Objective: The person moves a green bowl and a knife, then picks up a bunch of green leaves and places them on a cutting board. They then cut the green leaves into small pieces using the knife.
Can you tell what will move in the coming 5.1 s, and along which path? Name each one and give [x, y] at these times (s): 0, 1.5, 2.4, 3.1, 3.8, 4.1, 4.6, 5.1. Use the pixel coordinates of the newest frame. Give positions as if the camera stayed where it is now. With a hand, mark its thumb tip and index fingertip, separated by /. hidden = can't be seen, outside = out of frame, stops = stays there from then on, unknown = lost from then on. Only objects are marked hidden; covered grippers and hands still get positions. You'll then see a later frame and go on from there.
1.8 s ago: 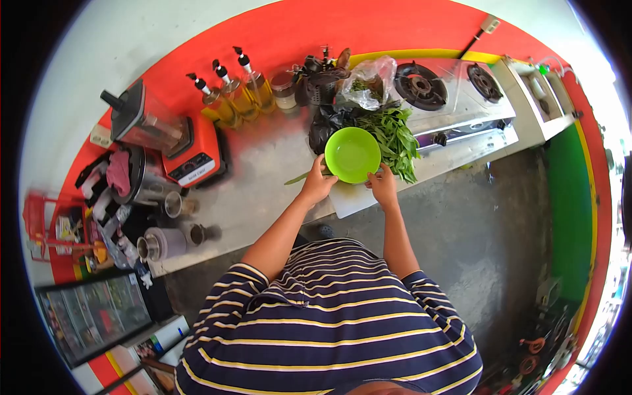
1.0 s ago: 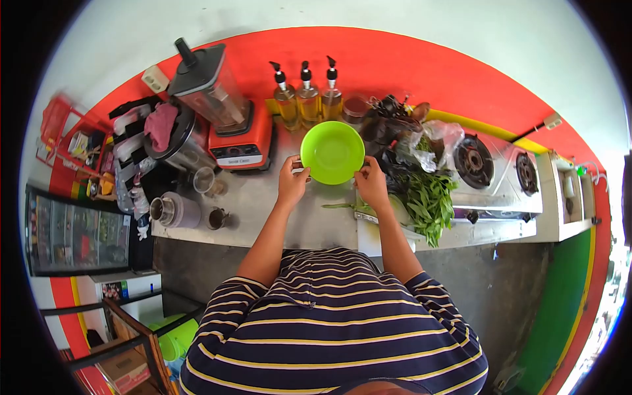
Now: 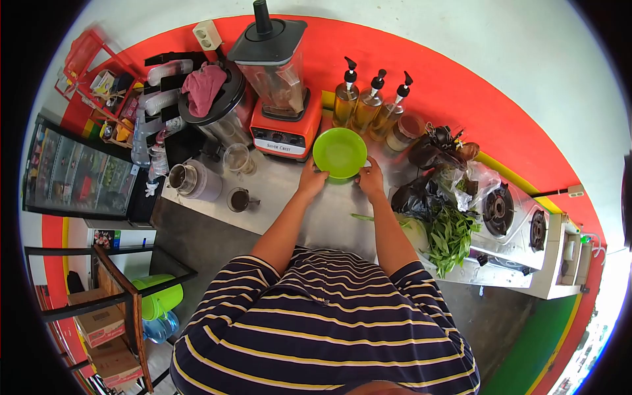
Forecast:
white cutting board: [410, 239] [400, 251] [400, 250] [397, 253] [386, 250] [384, 250] [366, 236] [345, 217]
black plastic bag: [412, 197] [412, 197] [422, 195] [435, 191] [412, 191] stops
left hand: [328, 169]/[319, 152] [377, 246]/[388, 229] [417, 214]/[408, 192] [434, 199]/[437, 183] [384, 211]/[389, 201] [379, 206]/[383, 203] [345, 202]/[345, 199] [306, 210]/[302, 205]
right hand: [360, 167]/[366, 154] [404, 265]/[411, 272] [409, 269]/[405, 268] [411, 277]/[412, 271] unknown

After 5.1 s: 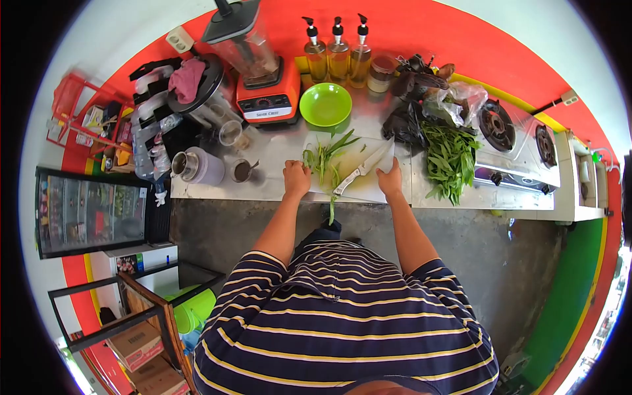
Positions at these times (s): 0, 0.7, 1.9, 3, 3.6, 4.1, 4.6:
white cutting board: [349, 168] [338, 163] stops
kitchen knife: [361, 169] [353, 173] [379, 174] [380, 169] [375, 160] [365, 162] [356, 161]
small bunch of green leafy stalks: [324, 159] [324, 159] [324, 159] [314, 157] [307, 153] stops
left hand: [307, 165]/[302, 162] [305, 171]/[298, 162] [308, 188]/[305, 184] [326, 189]/[326, 174] [321, 186]/[323, 171] [342, 168]/[344, 157] [345, 170]/[347, 164]
right hand: [378, 166]/[392, 155] [355, 168]/[372, 148] [382, 200]/[384, 189] [378, 190]/[381, 190] [373, 179]/[378, 175] [363, 183]/[369, 188] [358, 182]/[367, 186]

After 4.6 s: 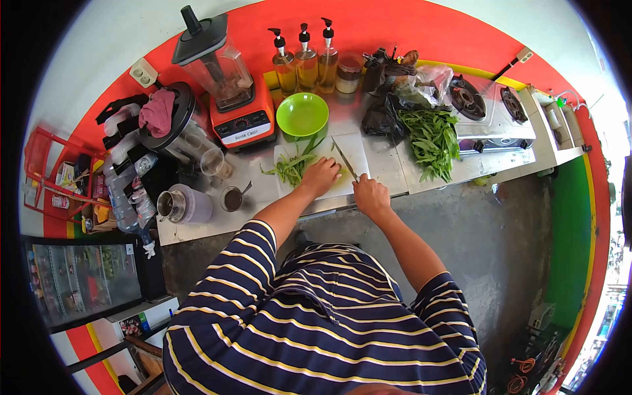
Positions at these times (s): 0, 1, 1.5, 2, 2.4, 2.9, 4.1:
right hand: [355, 182]/[365, 184] [351, 187]/[358, 187] [353, 189]/[358, 190] [349, 188]/[355, 188] [349, 186]/[355, 186] [349, 191]/[355, 191] [347, 197]/[355, 197]

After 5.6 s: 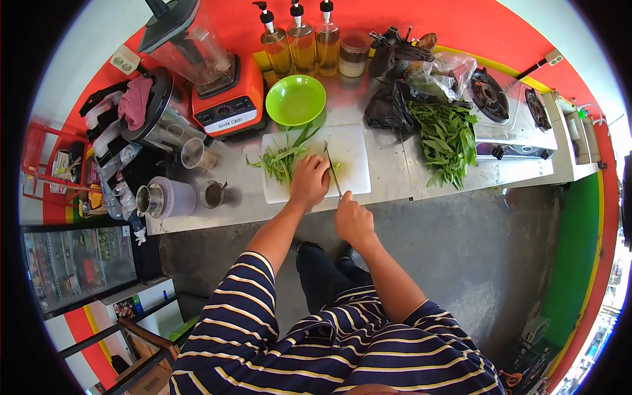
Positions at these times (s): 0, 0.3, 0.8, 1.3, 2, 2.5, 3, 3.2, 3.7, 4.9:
kitchen knife: [334, 173] [333, 168] [333, 173] [347, 168] [336, 174] [334, 174] [333, 173] [332, 165] [333, 169] [330, 165]
right hand: [345, 208]/[349, 200] [343, 201]/[349, 193] [341, 206]/[347, 201] [350, 199]/[359, 198] [341, 200]/[350, 203] [335, 205]/[347, 205] [336, 203]/[346, 202] [336, 192]/[345, 189] [343, 200]/[348, 194] [343, 197]/[348, 191]

